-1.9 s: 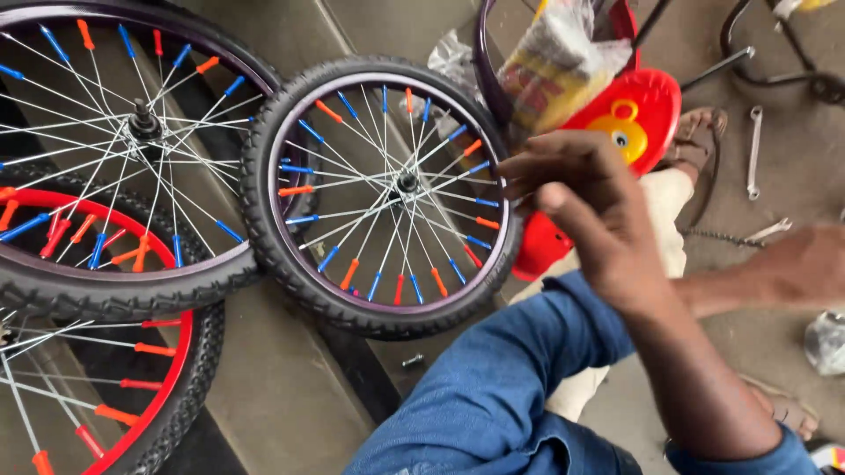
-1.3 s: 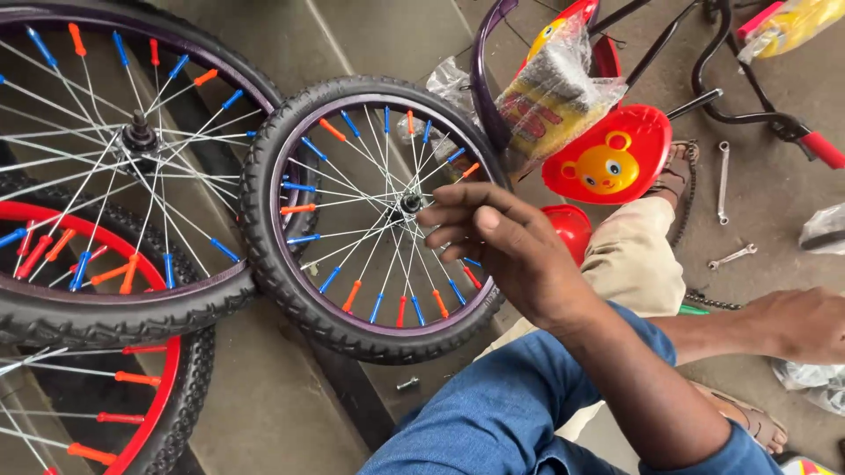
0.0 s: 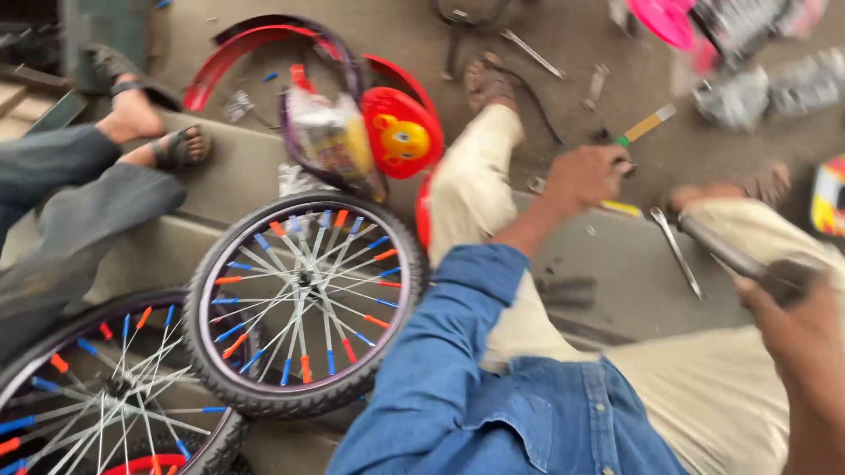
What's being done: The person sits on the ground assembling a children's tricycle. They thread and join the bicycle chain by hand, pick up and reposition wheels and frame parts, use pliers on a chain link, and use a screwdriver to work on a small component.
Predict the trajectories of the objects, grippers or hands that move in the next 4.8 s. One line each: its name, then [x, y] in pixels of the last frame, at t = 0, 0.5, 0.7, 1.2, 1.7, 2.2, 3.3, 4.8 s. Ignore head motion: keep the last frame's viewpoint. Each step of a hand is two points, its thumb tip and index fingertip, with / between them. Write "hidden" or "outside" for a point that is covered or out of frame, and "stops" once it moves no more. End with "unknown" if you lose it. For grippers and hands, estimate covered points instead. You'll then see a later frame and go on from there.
metal hammer: [750, 261] [643, 274] [671, 317] [655, 285] [640, 282] stops
bicycle chain: [544, 116] [629, 132] [630, 132] [634, 132] [636, 136] [662, 170] [631, 227] [557, 179]
left hand: [629, 167]/[623, 161] [636, 210]/[647, 204] [635, 209]/[657, 203] [655, 217]/[668, 216] [663, 212]/[667, 206] [638, 161]/[641, 147] [641, 238]/[627, 227] [615, 245]/[611, 238]
right hand: [735, 285]/[762, 276] [659, 289]/[663, 277] [641, 282]/[649, 274] [650, 271]/[659, 258] [672, 217]/[682, 211] [650, 172]/[651, 164] [643, 246]/[641, 247] [602, 120]/[625, 112]

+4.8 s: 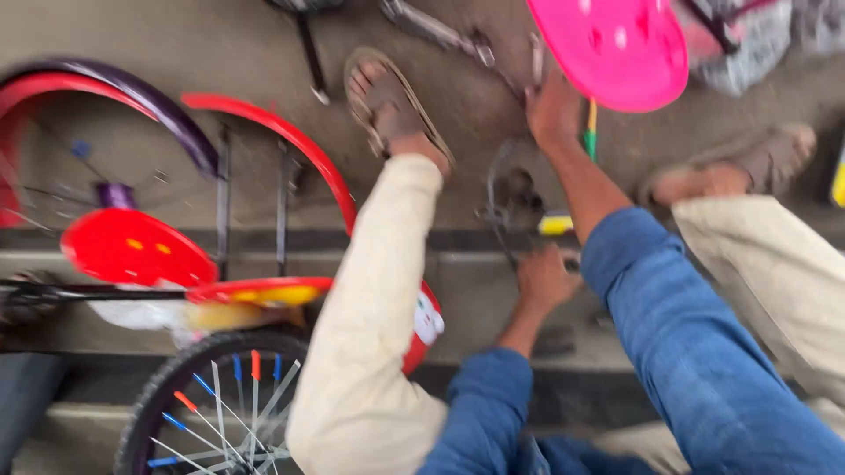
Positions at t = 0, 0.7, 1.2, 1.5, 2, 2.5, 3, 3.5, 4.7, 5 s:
metal hammer: [624, 301] [624, 301] [624, 301] [624, 301] [624, 301] [624, 301] [624, 301] [624, 301] [618, 301] [603, 291]
bicycle chain: [494, 198] [498, 177] [479, 188] [499, 205] [501, 214] [500, 209] [492, 208] [544, 238] [540, 237] [549, 257]
small silver spanner: [536, 59] [556, 109] [582, 192] [583, 250] [579, 260] stops
left hand: [584, 277]/[578, 261] [580, 274]/[573, 260] [558, 259]/[547, 242] [566, 253]/[563, 242] [561, 252]/[560, 242] [557, 252]/[556, 241] [549, 247]/[544, 235] [549, 244]/[547, 226] [549, 244]/[541, 223] [548, 242]/[540, 217]
right hand: [530, 87]/[558, 64] [578, 132]/[582, 118] [614, 207]/[617, 193] [606, 261]/[615, 250] [563, 273]/[581, 265] [561, 268]/[576, 266] [561, 270]/[571, 271] [564, 271]/[575, 273] [606, 324]/[635, 301] [602, 326]/[620, 308]

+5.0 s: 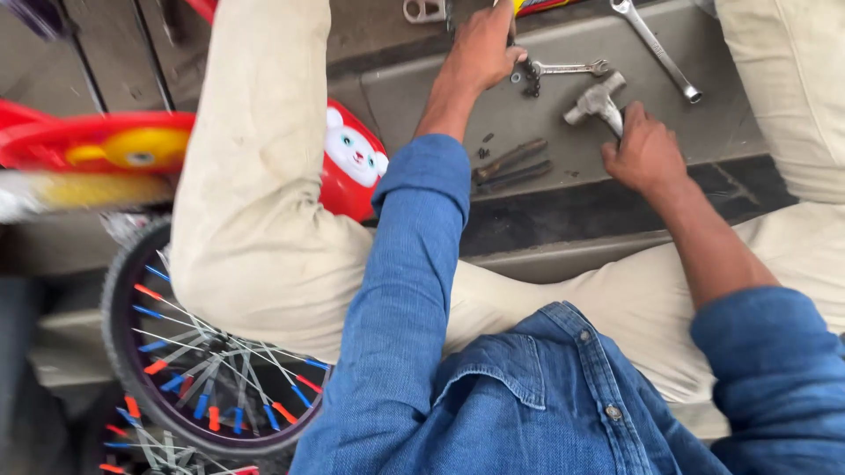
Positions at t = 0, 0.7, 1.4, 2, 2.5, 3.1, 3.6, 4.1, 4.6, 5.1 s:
metal hammer: [603, 106] [576, 134] [569, 89] [638, 49] stops
bicycle chain: [528, 77] [522, 64] [506, 68] [504, 60] [503, 67] [501, 63] stops
small silver spanner: [568, 69] [568, 69] [568, 69] [544, 106] [531, 122] [521, 66] [509, 48] stops
left hand: [523, 54]/[508, 20] [521, 41]/[508, 16] [514, 42]/[495, 20] [511, 43]/[495, 18] [508, 52]/[490, 26] [508, 52]/[487, 30] [507, 48]/[488, 21] [504, 45]/[484, 20] stops
right hand: [606, 153]/[628, 124] [565, 131]/[583, 122] [565, 105]/[597, 105] [574, 122]/[566, 111] [551, 127]/[546, 111] [535, 87]/[541, 72] [523, 54]/[523, 47] [540, 62]/[530, 48] stops

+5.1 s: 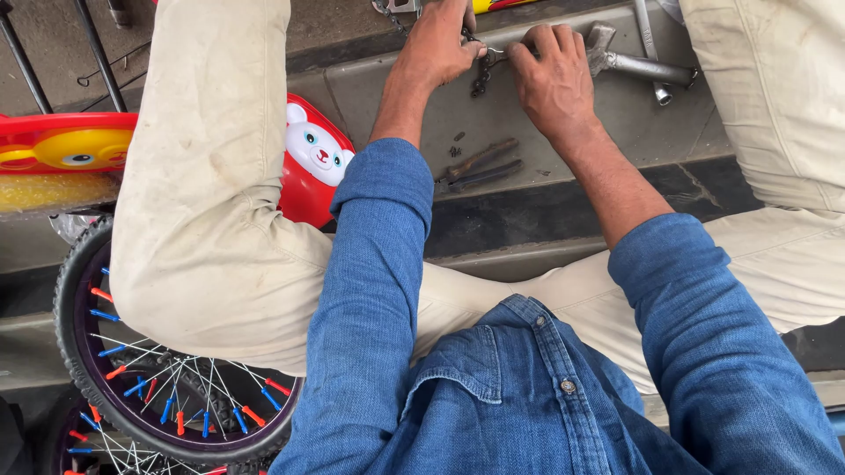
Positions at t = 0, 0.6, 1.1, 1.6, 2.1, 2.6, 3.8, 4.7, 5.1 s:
metal hammer: [626, 62] [601, 63] [500, 97] [508, 81] [566, 166] [568, 80] [586, 134] stops
bicycle chain: [481, 69] [481, 74] [477, 72] [484, 70] [484, 72] [374, 22] [578, 56] [675, 70] [655, 65]
small silver spanner: [499, 55] [527, 52] stops
left hand: [485, 49]/[466, 25] [486, 47]/[470, 15] [489, 48]/[471, 23] [484, 42]/[472, 27] [485, 40]/[475, 27] [476, 40]/[462, 20] outside/[581, 12] [676, 89]/[668, 70] [660, 91]/[647, 76]
right hand: [525, 62]/[518, 53] [621, 87]/[631, 60] [512, 122]/[525, 102] [507, 102]/[530, 91] [554, 148]/[562, 132] [556, 101]/[587, 96] [564, 94]/[579, 55] [745, 78]/[692, 79] [687, 61]/[677, 63]

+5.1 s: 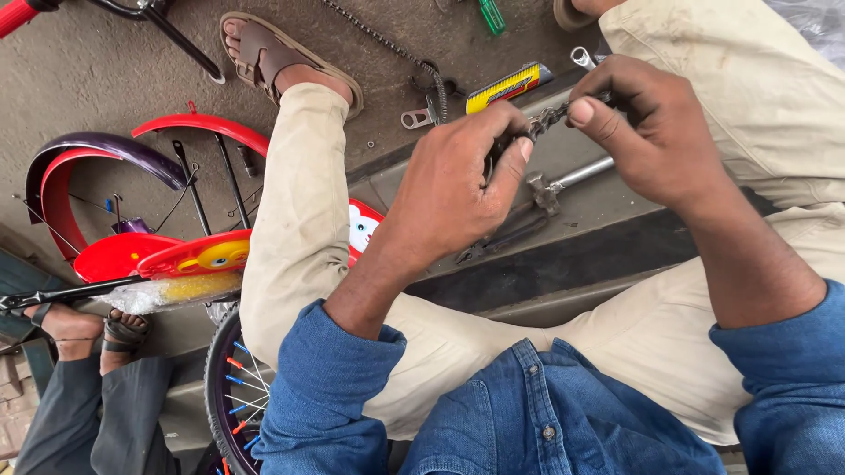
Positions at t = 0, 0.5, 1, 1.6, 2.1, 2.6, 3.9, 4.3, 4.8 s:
bicycle chain: [539, 123] [562, 132] [459, 138] [443, 154] [378, 172] [293, 196] [294, 194] [282, 186] [280, 183]
combination pliers: [504, 232] [504, 232] hidden hidden hidden [492, 246] [608, 166] [617, 166] [613, 152]
left hand: [527, 145]/[521, 135] [544, 156]/[539, 153] [601, 180]/[557, 149] [599, 198]/[537, 167] [527, 153]/[523, 159] [395, 176]/[442, 182] [478, 237]/[465, 216] [463, 238]/[472, 213] [447, 233]/[468, 212]
right hand: [576, 110]/[580, 111] [597, 114]/[587, 111] [662, 72]/[622, 135] [668, 84]/[626, 155] [474, 237]/[468, 210] [514, 264]/[513, 243] [704, 242]/[676, 215] [689, 220]/[672, 207] [704, 221]/[679, 208]

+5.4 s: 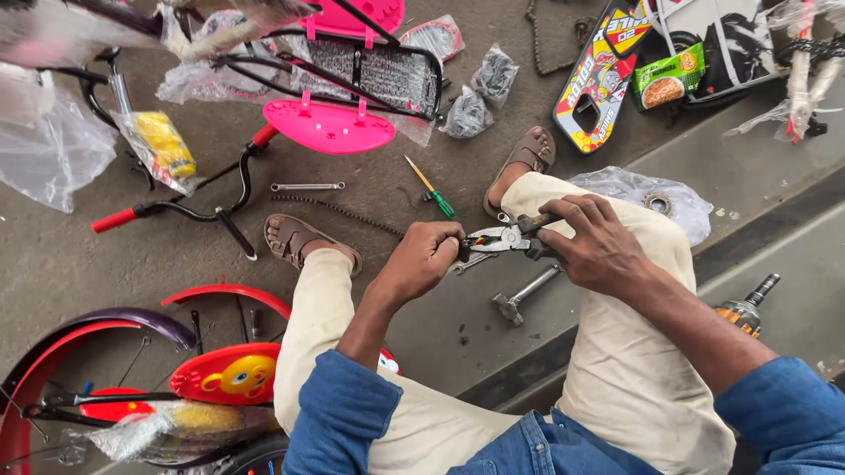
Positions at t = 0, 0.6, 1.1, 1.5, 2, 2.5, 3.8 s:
bicycle chain: [370, 220] [371, 221] [356, 236] [353, 240] [351, 247] [358, 253] [392, 293]
combination pliers: [512, 237] [510, 241] [501, 243] [499, 251] [495, 249] [507, 261] [508, 336]
left hand: [453, 241]/[455, 246] [461, 246]/[460, 246] [437, 255]/[448, 259] [439, 256]/[455, 253] [434, 256]/[449, 253] [476, 313]/[441, 284] [474, 401]/[442, 353]
right hand: [555, 251]/[540, 233] [552, 248]/[541, 237] [541, 236]/[530, 237] [536, 238]/[528, 245] [538, 245]/[521, 230] [557, 256]/[522, 229] [536, 282]/[502, 284]

